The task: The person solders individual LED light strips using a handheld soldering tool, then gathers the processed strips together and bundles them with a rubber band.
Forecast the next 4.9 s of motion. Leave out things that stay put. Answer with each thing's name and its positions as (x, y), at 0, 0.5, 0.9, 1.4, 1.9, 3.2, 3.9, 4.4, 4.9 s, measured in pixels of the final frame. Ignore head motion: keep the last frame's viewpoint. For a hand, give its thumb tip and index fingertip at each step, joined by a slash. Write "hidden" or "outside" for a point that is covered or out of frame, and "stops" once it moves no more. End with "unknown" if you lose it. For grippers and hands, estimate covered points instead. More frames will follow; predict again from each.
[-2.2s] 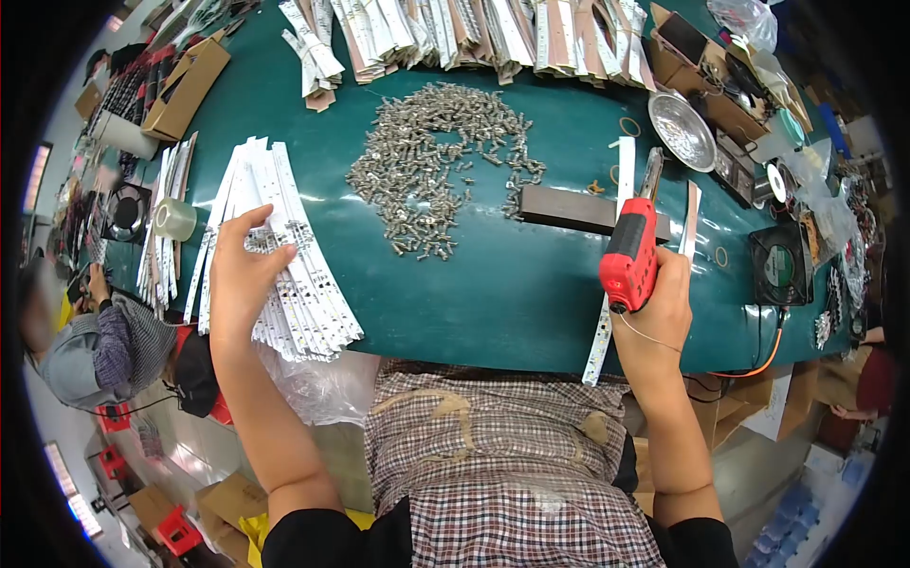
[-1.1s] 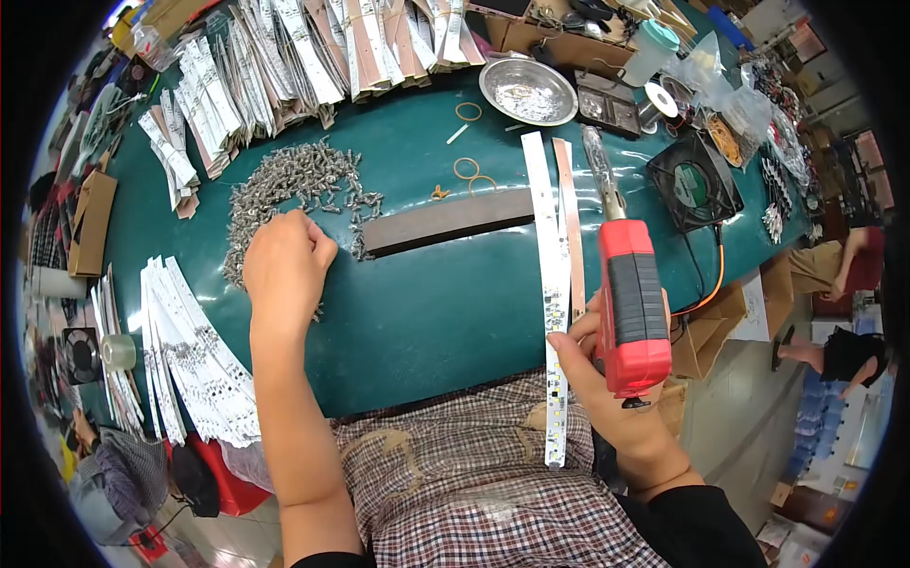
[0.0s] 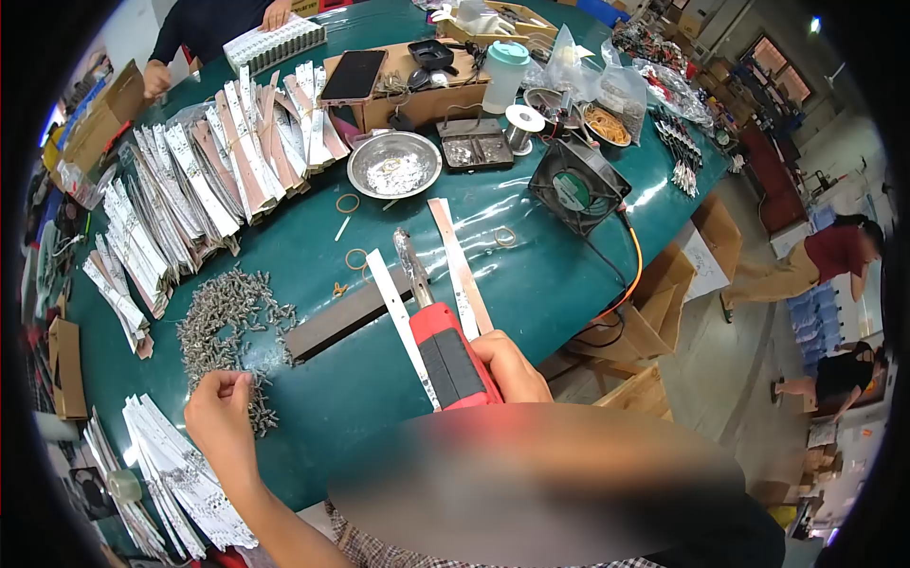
red soldering gun: (446, 348) (490, 339) (491, 342) (480, 342) (469, 347) (481, 357) (502, 406) (493, 409) (490, 410)
white LED strip: (411, 345) (396, 362) (383, 362) (373, 369) (367, 372) stops
left hand: (244, 380)/(233, 379) (343, 390)/(350, 381) (362, 391)/(375, 387) (365, 393)/(373, 385) (363, 394)/(373, 386) (354, 365)/(354, 360) (354, 379)/(349, 358) stops
right hand: (449, 416)/(459, 354) (434, 412)/(456, 361) (430, 419)/(450, 370) (425, 422)/(440, 367) (414, 425)/(426, 380) (435, 415)/(450, 370) (481, 459)/(477, 434) (474, 459)/(471, 437) (472, 459)/(468, 436)

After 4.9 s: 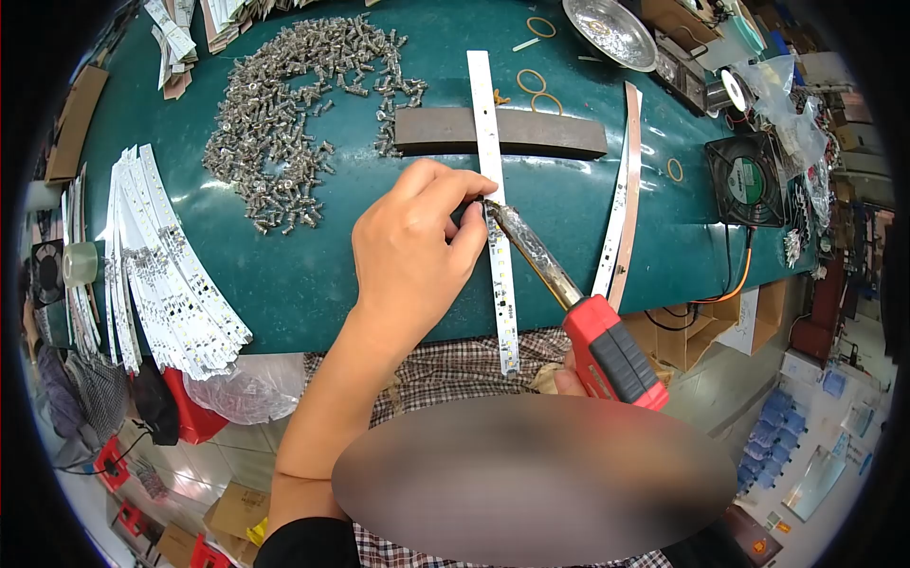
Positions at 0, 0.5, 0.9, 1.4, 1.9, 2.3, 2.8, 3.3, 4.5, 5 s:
red soldering gun: (603, 338) (724, 267) (652, 182) (706, 191) (676, 192) (677, 193) (783, 282) (691, 240) (678, 255) (655, 283)
white LED strip: (495, 213) (498, 211) (505, 207) (156, 249) (151, 268) hidden hidden hidden hidden hidden
white LED strip: (633, 199) (633, 199) (633, 199) (633, 199) (633, 199) (633, 199) (696, 267) (572, 199) (545, 218) (536, 220)
left hand: (471, 209)/(483, 191) (490, 223)/(494, 187) (516, 252)/(509, 177) (169, 250)/(131, 202) (162, 252)/(132, 219) (318, 139)/(309, 138) (330, 105)/(316, 108) (421, 155)/(415, 147) (522, 270)/(510, 227) (524, 271)/(507, 229)
right hand: (549, 382)/(560, 353) (656, 279)/(685, 263) (628, 219)/(669, 192) (671, 217)/(703, 199) (645, 226)/(688, 205) (661, 229)/(694, 202) (685, 316)/(738, 274) (586, 303)/(632, 248) (564, 304)/(592, 260) (547, 309)/(594, 270)

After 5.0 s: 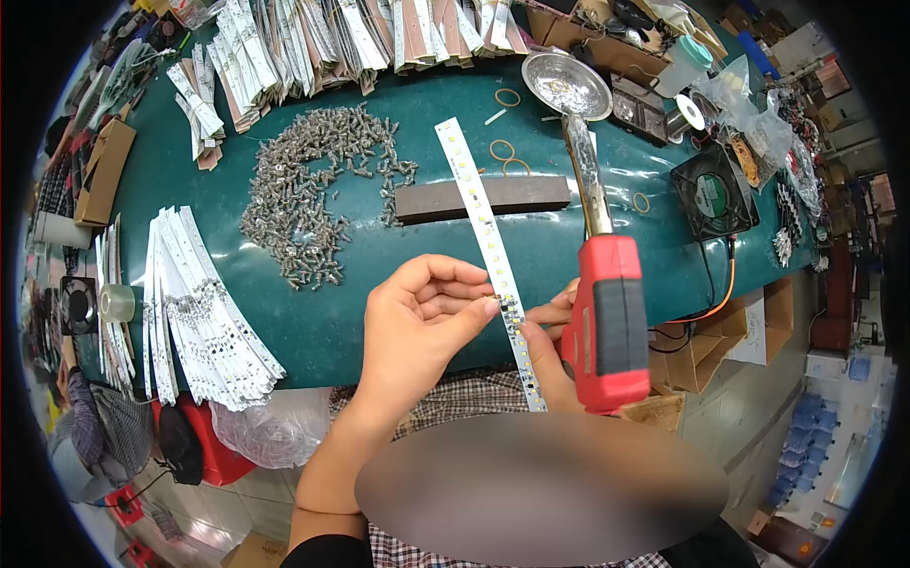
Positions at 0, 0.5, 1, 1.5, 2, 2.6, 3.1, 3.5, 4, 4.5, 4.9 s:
red soldering gun: (609, 301) (609, 300) (630, 299) (602, 354) (588, 351) (585, 351) (589, 351) (677, 269) (609, 216) (663, 240) (683, 254)
white LED strip: (498, 264) (498, 261) (480, 257) (478, 257) (477, 256) (477, 256) (477, 256) (480, 257) (484, 250) (298, 254) (199, 303)
white LED strip: (594, 149) (594, 149) (594, 149) (594, 149) (594, 149) (594, 149) (594, 149) (594, 149) (594, 149) (586, 247) (577, 261)
left hand: (494, 303)/(480, 274) (493, 294)/(479, 269) (471, 257)/(459, 237) (462, 261)/(460, 239) (460, 265)/(468, 237) (460, 263)/(467, 236) (459, 264)/(466, 237) (462, 263)/(468, 238) (496, 282)/(478, 229) (307, 280)/(278, 221) (201, 301)/(182, 269)
right hand: (522, 334)/(554, 298) (518, 335)/(554, 294) (549, 332)/(567, 297) (554, 395)/(565, 373) (545, 392)/(551, 370) (541, 391)/(548, 370) (545, 389)/(552, 370) (625, 292)/(638, 279) (590, 254)/(625, 222) (611, 267)/(653, 244) (610, 288)/(647, 257)

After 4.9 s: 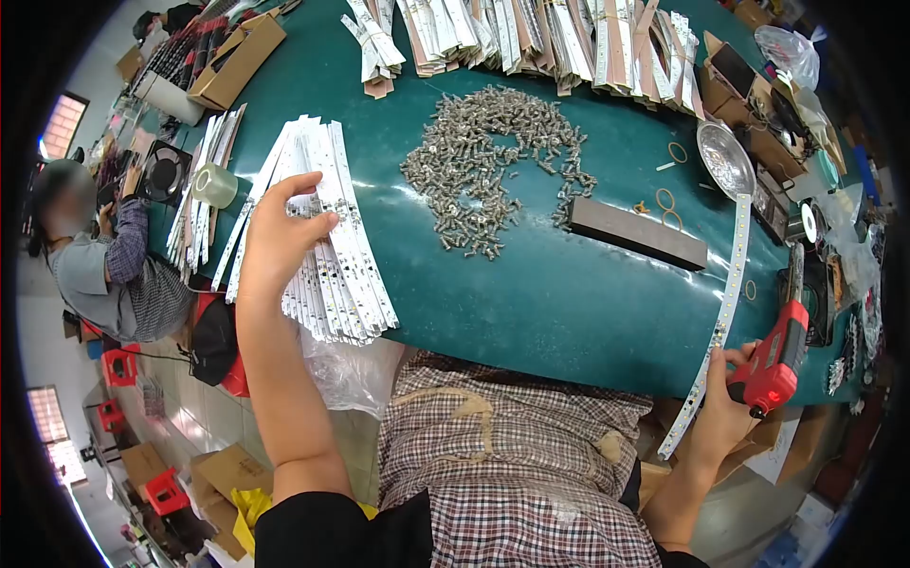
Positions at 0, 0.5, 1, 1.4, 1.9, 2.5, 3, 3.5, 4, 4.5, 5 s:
red soldering gun: (779, 348) (774, 353) (766, 359) (757, 341) (741, 325) (737, 327) (719, 348) (735, 375) (691, 416) (681, 409) (679, 405)
white LED strip: (724, 324) (716, 327) (710, 328) (708, 312) (678, 293) (676, 301) (670, 294) (643, 293) stops
left hand: (333, 219)/(320, 179) (339, 218)/(321, 180) (511, 174)/(504, 170) (543, 175)/(532, 175) (648, 303)/(643, 296) (649, 308)/(645, 294) (649, 308)/(646, 305) (628, 284)/(621, 281) (623, 289)/(633, 273) stops
right hand: (717, 355)/(753, 340) (708, 360)/(747, 340) (698, 366)/(736, 341) (687, 354)/(733, 335) (665, 343)/(701, 319) (665, 349)/(698, 324) (642, 355)/(686, 335) (680, 383)/(712, 360) (642, 437)/(656, 421) (634, 432)/(646, 416) (633, 429)/(644, 416)

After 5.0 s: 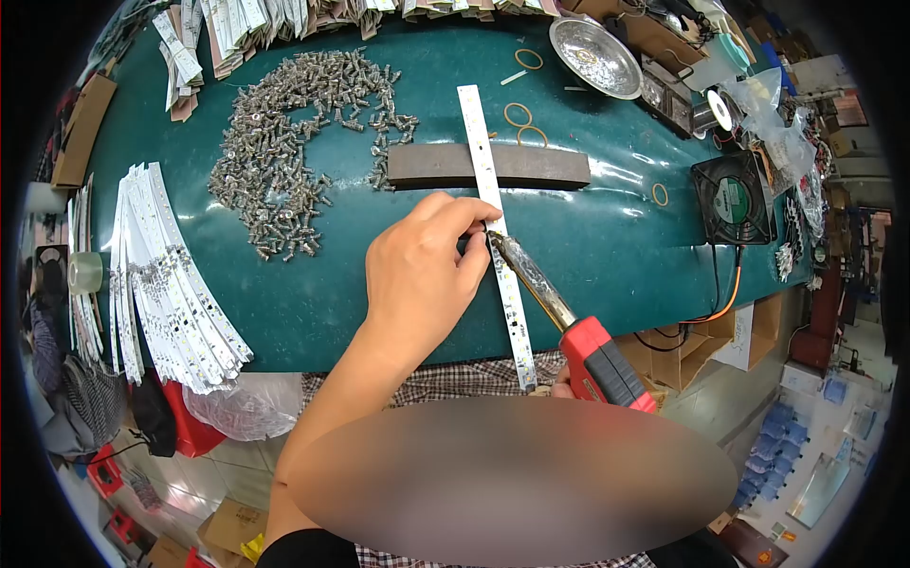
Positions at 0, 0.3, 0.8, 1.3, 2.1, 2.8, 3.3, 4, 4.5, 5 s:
red soldering gun: (597, 355) (602, 357) (600, 356) (664, 350) (695, 260) (614, 364) (607, 359) (690, 313) (701, 259) (700, 260)
left hand: (474, 240)/(489, 215) (475, 240)/(490, 215) (474, 239)/(491, 216) (476, 240)/(491, 215) (491, 257)/(496, 204) (475, 243)/(485, 213) stops
right hand: (546, 395)/(556, 377) (548, 397)/(559, 378) (549, 394)/(558, 377) (603, 368)/(608, 359) (664, 279)/(652, 281) (561, 398)/(568, 379) (556, 391)/(561, 377) (636, 330)/(635, 326) (679, 274)/(663, 270) (678, 278)/(662, 273)

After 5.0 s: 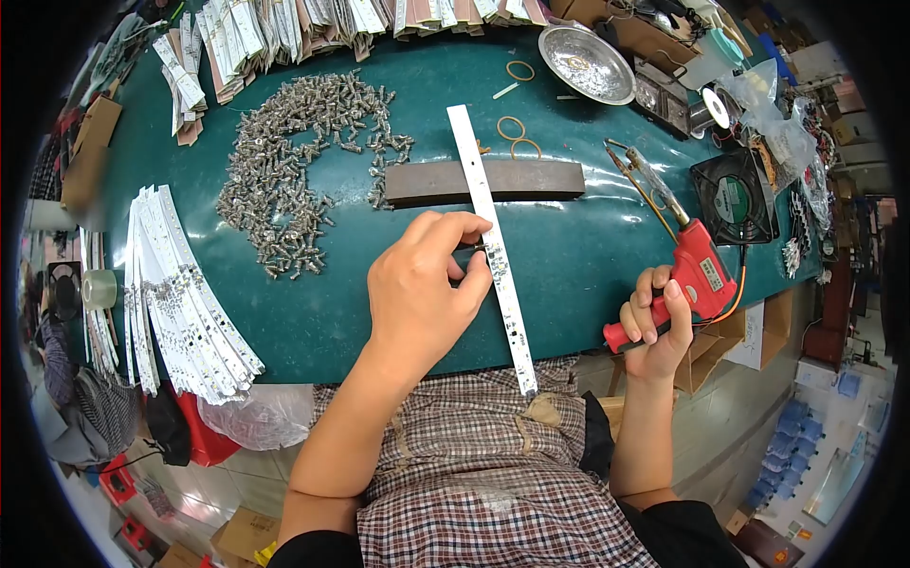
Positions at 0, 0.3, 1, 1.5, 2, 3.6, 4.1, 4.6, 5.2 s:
red soldering gun: (697, 264) (699, 267) (699, 271) (699, 273) (701, 276) hidden hidden (702, 283) (701, 281)
white LED strip: (495, 250) (495, 251) (185, 302) (166, 300) hidden hidden hidden hidden hidden
pile of white LED strips: (181, 294) (181, 294) (181, 294) (181, 294) (177, 290) (163, 276) (165, 277) (164, 276) (140, 265)
left hand: (475, 261)/(479, 225) (503, 276)/(491, 214) (193, 295)/(151, 253) (179, 296)/(135, 270) (212, 310)/(129, 302) (182, 330)/(148, 333) (179, 326)/(143, 326) (177, 327)/(151, 326) (127, 326)/(116, 327)

